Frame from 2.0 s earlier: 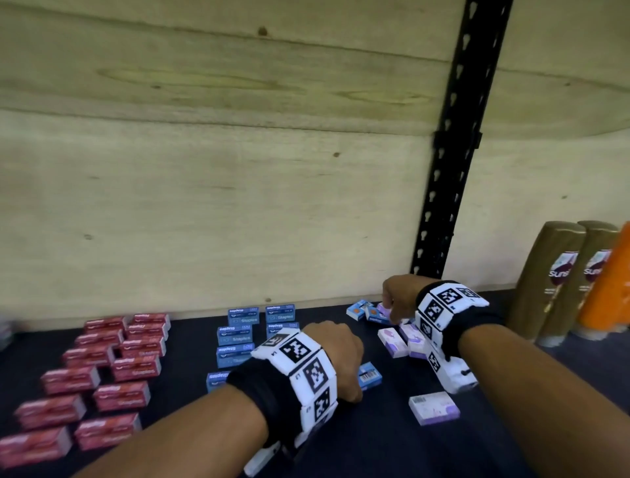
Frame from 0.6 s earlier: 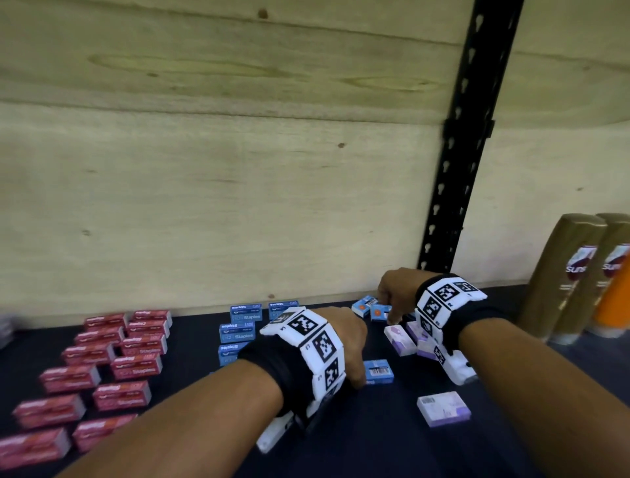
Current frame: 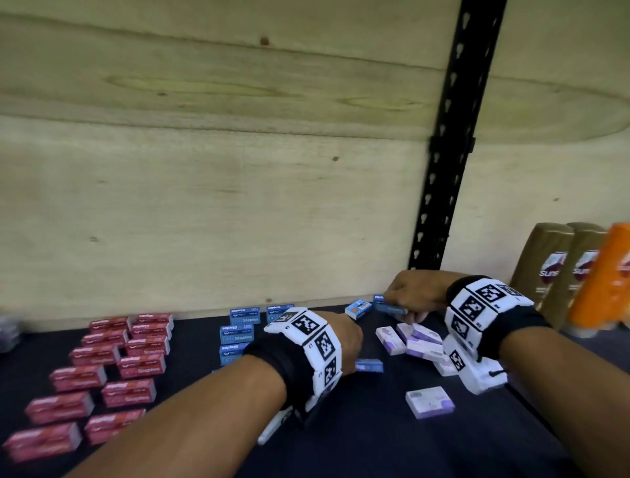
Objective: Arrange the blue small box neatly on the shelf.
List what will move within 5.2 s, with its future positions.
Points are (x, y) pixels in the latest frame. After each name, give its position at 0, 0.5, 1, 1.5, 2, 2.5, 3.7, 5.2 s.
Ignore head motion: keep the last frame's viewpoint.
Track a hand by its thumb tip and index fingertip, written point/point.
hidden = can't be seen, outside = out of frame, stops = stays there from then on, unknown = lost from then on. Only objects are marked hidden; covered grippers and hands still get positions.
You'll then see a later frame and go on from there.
small blue staples box: (368, 366) (348, 373) (261, 426) (225, 425) (227, 421) (219, 422) (234, 411) (234, 411)
small blue staples box: (390, 309) (399, 340) (325, 396) (293, 407) (292, 412) (285, 412) (289, 407) (289, 407)
small blue staples box: (358, 309) (358, 309) (358, 309) (358, 309) (358, 309) (358, 309) (358, 309) (339, 299)
small blue staples box: (379, 299) (379, 299) (379, 299) (379, 299) (379, 299) (379, 299) (400, 313) (393, 298)
left hand: (351, 357)/(349, 356) (330, 359)/(325, 360) (252, 408)/(242, 414) (216, 421)/(210, 413) (206, 418)/(198, 410) (204, 416)/(201, 402) (329, 312)/(315, 310) (337, 291)/(333, 295)
right hand: (385, 298)/(399, 316) (403, 322)/(409, 342) (325, 378)/(324, 382) (296, 392)/(301, 383) (320, 408)/(317, 395) (308, 404)/(309, 388) (398, 307)/(400, 307) (399, 310)/(408, 295)

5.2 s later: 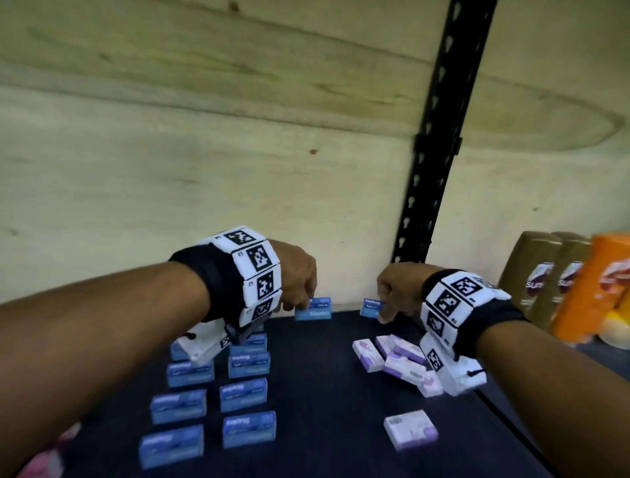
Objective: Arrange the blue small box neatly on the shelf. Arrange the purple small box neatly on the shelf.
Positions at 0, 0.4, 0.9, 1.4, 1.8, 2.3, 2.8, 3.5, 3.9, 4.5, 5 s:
small blue staples box: (313, 309) (261, 371) outside outside outside outside hidden hidden hidden hidden hidden
small blue staples box: (372, 309) (316, 387) outside outside outside outside hidden hidden hidden hidden hidden
small purple and white box: (368, 355) (368, 355) (368, 355) (368, 355) (368, 355) (368, 355) (368, 355) (367, 355) (344, 344) (337, 341) (324, 320)
small purple and white box: (408, 349) (408, 349) (408, 349) (408, 349) (408, 349) (408, 349) (408, 349) (409, 348) (403, 340) (403, 338) (379, 309)
left hand: (310, 300)/(306, 305) (257, 361)/(257, 353) outside outside outside (239, 405)/(224, 397) (335, 347)/(342, 331) (356, 352)/(364, 340) (338, 338)/(330, 343) (336, 327)/(355, 339) (320, 313)/(311, 313)
right hand: (379, 321)/(388, 305) (326, 398)/(331, 371) outside/(288, 454) outside/(259, 477) outside/(268, 465) (359, 368)/(371, 362) (423, 346)/(413, 332) (419, 354)/(406, 343) (412, 351)/(406, 334) (411, 348)/(406, 332) (387, 311)/(383, 303)

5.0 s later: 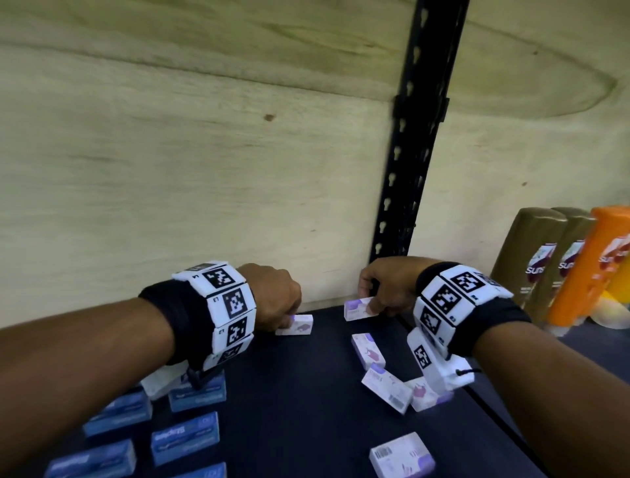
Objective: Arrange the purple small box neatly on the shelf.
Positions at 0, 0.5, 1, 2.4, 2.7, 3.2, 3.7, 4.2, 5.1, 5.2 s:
small blue staples box: (179, 355) (179, 355) (179, 355) (179, 355) (179, 355) (179, 355) (185, 343) (184, 342) (196, 336) hidden
small purple and white box: (295, 324) (276, 318) (285, 318) (283, 324) stops
small purple and white box: (359, 309) (332, 315) stops
left hand: (290, 317)/(280, 316) (270, 321)/(260, 313) (274, 315)/(268, 313) (295, 319)/(294, 310) (218, 310)/(221, 305) (147, 332)/(153, 331) (147, 333)/(158, 330) (172, 338)/(194, 325) (255, 319)/(253, 304) (296, 331)/(299, 317)
right hand: (368, 308)/(364, 299) (338, 313)/(337, 301) (339, 313)/(337, 303) (369, 341)/(378, 337) (295, 322)/(304, 319) (206, 330)/(200, 337) (234, 325)/(214, 333) (237, 323)/(213, 340) (356, 311)/(358, 310) (389, 323)/(389, 320)

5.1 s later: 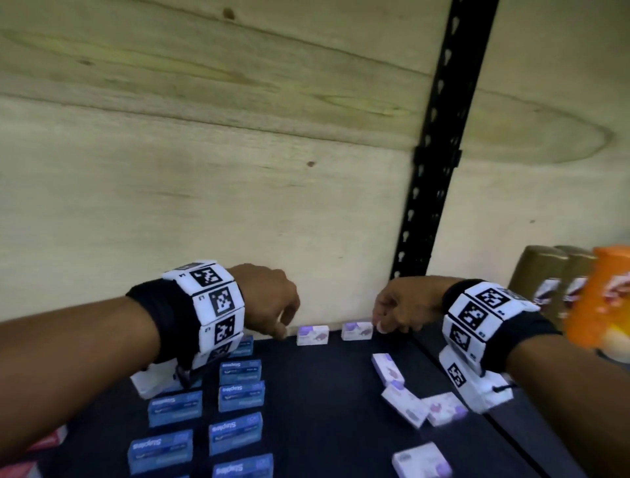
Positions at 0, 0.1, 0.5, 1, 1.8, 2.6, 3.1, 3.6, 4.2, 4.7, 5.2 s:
small purple and white box: (388, 370) (388, 370) (388, 370) (382, 367) (308, 364) (314, 361) (317, 359) (318, 359) (320, 354) (324, 353) (330, 360)
small purple and white box: (405, 404) (405, 404) (405, 404) (403, 403) (373, 353) (375, 363) (373, 361) (373, 360) (366, 351) stops
left hand: (291, 333)/(287, 321) (326, 345)/(328, 334) (379, 354)/(408, 347) (371, 370)/(384, 357) (302, 361)/(289, 350) (311, 358)/(300, 344) (314, 355)/(302, 342) (314, 355)/(302, 342) (312, 352)/(301, 339) (317, 356)/(307, 340) (337, 343)/(326, 334)
right hand: (378, 331)/(379, 331) (407, 344)/(408, 341) (430, 392)/(428, 383) (410, 408)/(412, 398) (379, 353)/(375, 343) (388, 372)/(369, 345) (390, 372)/(383, 346) (384, 373)/(378, 353) (375, 352)/(372, 337) (374, 357)/(373, 335) (428, 374)/(416, 362)

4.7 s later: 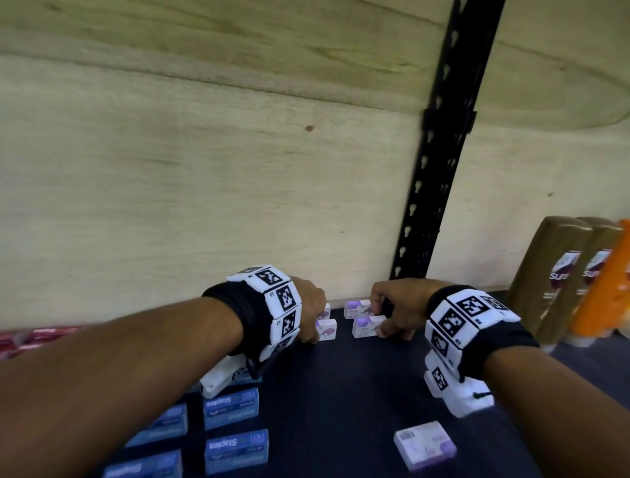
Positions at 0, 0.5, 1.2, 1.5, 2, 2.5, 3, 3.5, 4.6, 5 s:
small purple and white box: (437, 384) (437, 384) (447, 382) (419, 364) (429, 370) (416, 363) (390, 344) (385, 345) (378, 341) (379, 341)
small purple and white box: (424, 444) (424, 444) (420, 441) (377, 424) (375, 426) (360, 407) (327, 362) (335, 353) stops
left hand: (317, 332)/(307, 317) (337, 319)/(326, 310) (411, 459)/(405, 415) (362, 433)/(368, 404) (380, 433)/(401, 401) (358, 410)/(362, 407) (316, 365)/(315, 345) (325, 350)/(313, 335) (325, 347)/(309, 334) (334, 355)/(312, 331)
right hand: (377, 334)/(376, 313) (433, 352)/(420, 339) (447, 398)/(426, 367) (411, 374)/(425, 351) (432, 377)/(430, 368) (419, 370)/(415, 357) (393, 345)/(386, 332) (389, 345)/(384, 330) (388, 342)/(383, 327) (388, 351)/(384, 323)

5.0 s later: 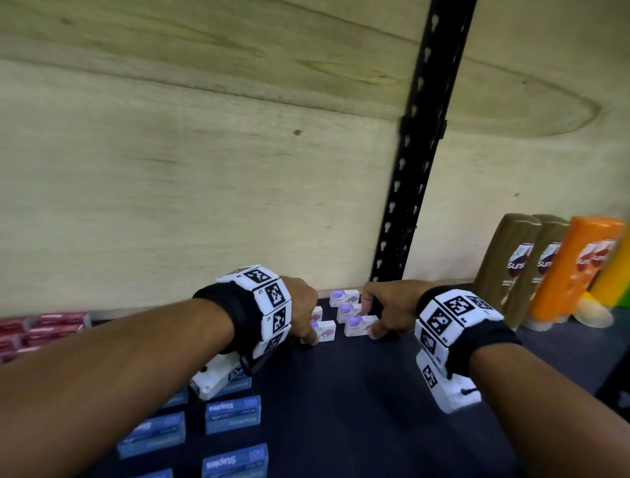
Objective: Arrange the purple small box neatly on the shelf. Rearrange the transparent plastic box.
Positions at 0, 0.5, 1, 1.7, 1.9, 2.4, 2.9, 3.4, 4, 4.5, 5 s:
left hand: (319, 337)/(300, 316) (263, 313)/(256, 264) outside unknown
right hand: (368, 334)/(365, 310) (310, 322)/(322, 279) outside unknown

